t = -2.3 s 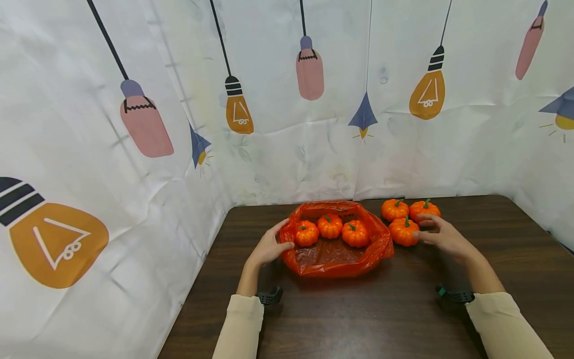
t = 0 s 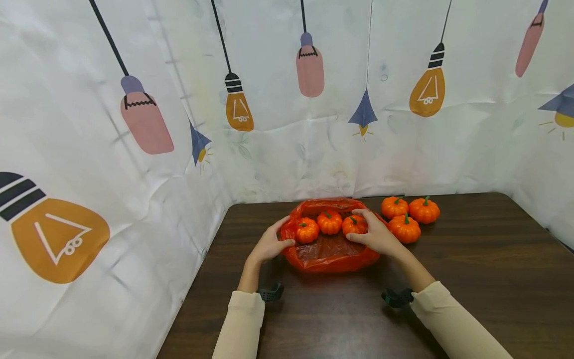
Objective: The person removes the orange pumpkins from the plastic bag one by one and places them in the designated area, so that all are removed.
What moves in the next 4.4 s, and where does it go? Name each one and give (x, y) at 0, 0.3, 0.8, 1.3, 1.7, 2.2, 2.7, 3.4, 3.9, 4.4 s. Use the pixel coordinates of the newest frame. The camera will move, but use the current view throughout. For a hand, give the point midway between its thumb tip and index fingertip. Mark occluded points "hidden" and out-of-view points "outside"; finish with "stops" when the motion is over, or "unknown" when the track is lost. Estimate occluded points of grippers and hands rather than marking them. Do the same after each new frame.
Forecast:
small orange pumpkin: (355, 227) (354, 227) (351, 234) (350, 235) (349, 235) (347, 237) (348, 237) (349, 231) (354, 228) (365, 226)
right hand: (342, 224) (344, 225) (346, 229) (345, 233) (344, 235) (343, 235) (343, 236) (344, 229) (350, 227) (362, 225)

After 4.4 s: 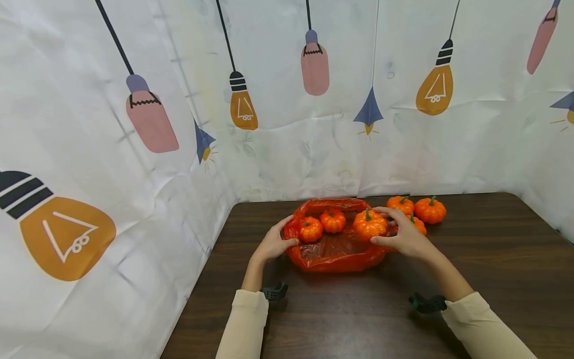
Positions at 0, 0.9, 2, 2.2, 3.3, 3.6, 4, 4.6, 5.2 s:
small orange pumpkin: (370, 225) (391, 215) (417, 208) (421, 207) (441, 213) (442, 217) (445, 221) (446, 228) (444, 229)
right hand: (367, 225) (388, 214) (416, 206) (420, 206) (439, 211) (441, 215) (443, 219) (445, 226) (442, 228)

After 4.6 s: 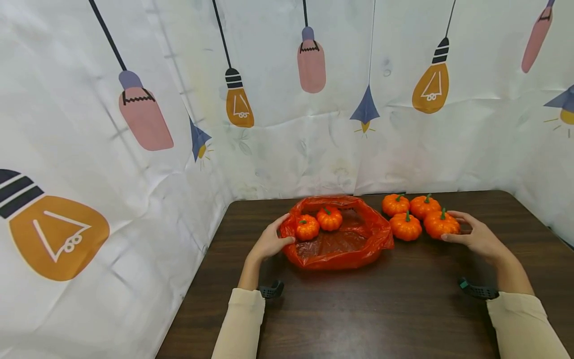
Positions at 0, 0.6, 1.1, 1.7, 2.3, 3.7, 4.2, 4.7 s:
right hand: (440, 224) (438, 226) (436, 226) (436, 226) (437, 226) (413, 204) (371, 221) (342, 229)

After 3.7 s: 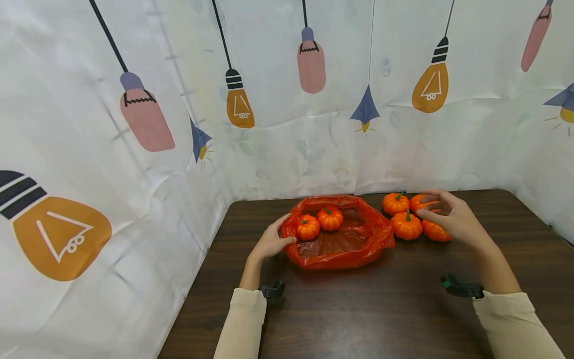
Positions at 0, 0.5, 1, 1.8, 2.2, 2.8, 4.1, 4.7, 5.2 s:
small orange pumpkin: (330, 218) (330, 218) (330, 218) (330, 218) (328, 218) (331, 220) (333, 223) (336, 222) (342, 223)
right hand: (413, 204) (372, 220) (342, 229) (322, 219) (319, 218) (322, 221) (326, 223) (328, 222) (336, 223)

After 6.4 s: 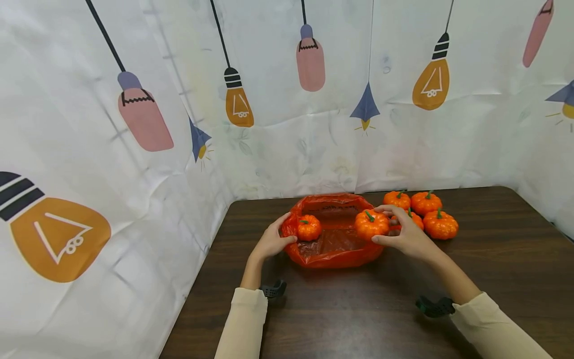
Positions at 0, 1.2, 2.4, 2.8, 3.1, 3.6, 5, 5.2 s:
small orange pumpkin: (371, 225) (404, 235) (415, 246) stops
right hand: (368, 224) (402, 235) (413, 245) (414, 248) stops

